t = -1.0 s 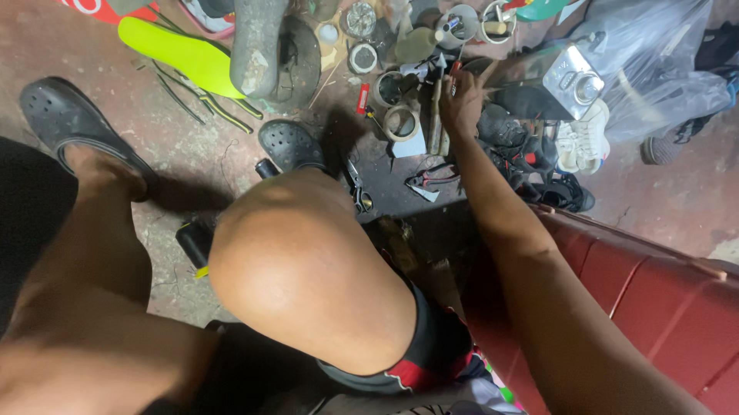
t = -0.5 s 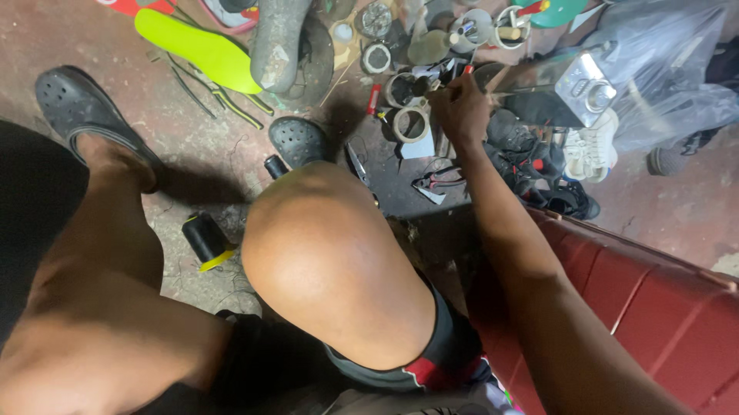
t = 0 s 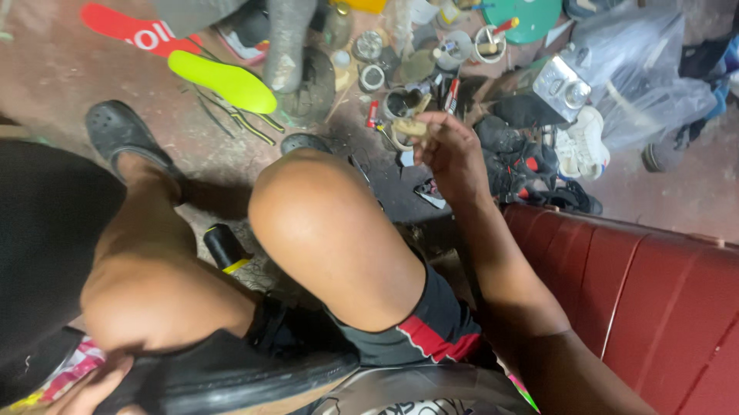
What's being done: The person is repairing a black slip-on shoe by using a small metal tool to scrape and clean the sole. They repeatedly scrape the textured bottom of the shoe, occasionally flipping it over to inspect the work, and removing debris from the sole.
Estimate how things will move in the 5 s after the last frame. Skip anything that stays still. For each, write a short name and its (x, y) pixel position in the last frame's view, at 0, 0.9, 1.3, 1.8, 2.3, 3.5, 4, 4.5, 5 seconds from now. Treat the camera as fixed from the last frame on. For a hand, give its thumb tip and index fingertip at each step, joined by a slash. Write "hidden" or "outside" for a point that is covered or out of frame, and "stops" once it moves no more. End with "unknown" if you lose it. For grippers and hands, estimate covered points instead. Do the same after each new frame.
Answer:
black slip-on shoe with tan sole: (225, 375) (206, 366) (218, 289) (169, 316) (180, 315) (180, 303) (183, 305) (181, 306) (178, 318)
small metal tool with wooden handle: (411, 126) (383, 305) (396, 282) (356, 275) (327, 300) hidden hidden (342, 294) hidden
left hand: (160, 373)/(123, 363) (21, 345)/(44, 339) outside/(70, 310) (246, 331)/(212, 295) (256, 324)/(218, 296) (265, 302)/(224, 288) (268, 303)/(232, 287) (254, 310)/(217, 288) (244, 319)/(208, 292)
right hand: (439, 125)/(422, 119) (360, 334)/(353, 308) (351, 324)/(383, 306) (354, 297)/(350, 284) (341, 312)/(315, 286) (335, 322)/(314, 298) (322, 318)/(294, 295) (330, 297)/(302, 273) (357, 337)/(337, 309)

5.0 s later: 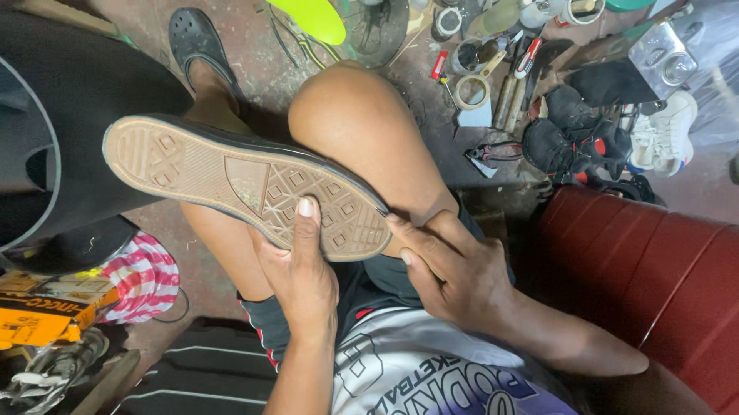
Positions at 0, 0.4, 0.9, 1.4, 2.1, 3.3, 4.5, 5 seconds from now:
left hand: (307, 202)/(276, 174) (315, 197)/(292, 175) (316, 196)/(288, 178) (317, 198)/(296, 180) (326, 201)/(287, 176) (328, 197)/(298, 173) (300, 181)/(275, 158) (313, 179)/(283, 156)
right hand: (409, 253)/(396, 218) (400, 236)/(388, 202) (396, 229)/(381, 193) (389, 218)/(367, 185) (407, 237)/(392, 204) (353, 197)/(321, 166) (409, 223)/(393, 190) (403, 208)/(383, 172)

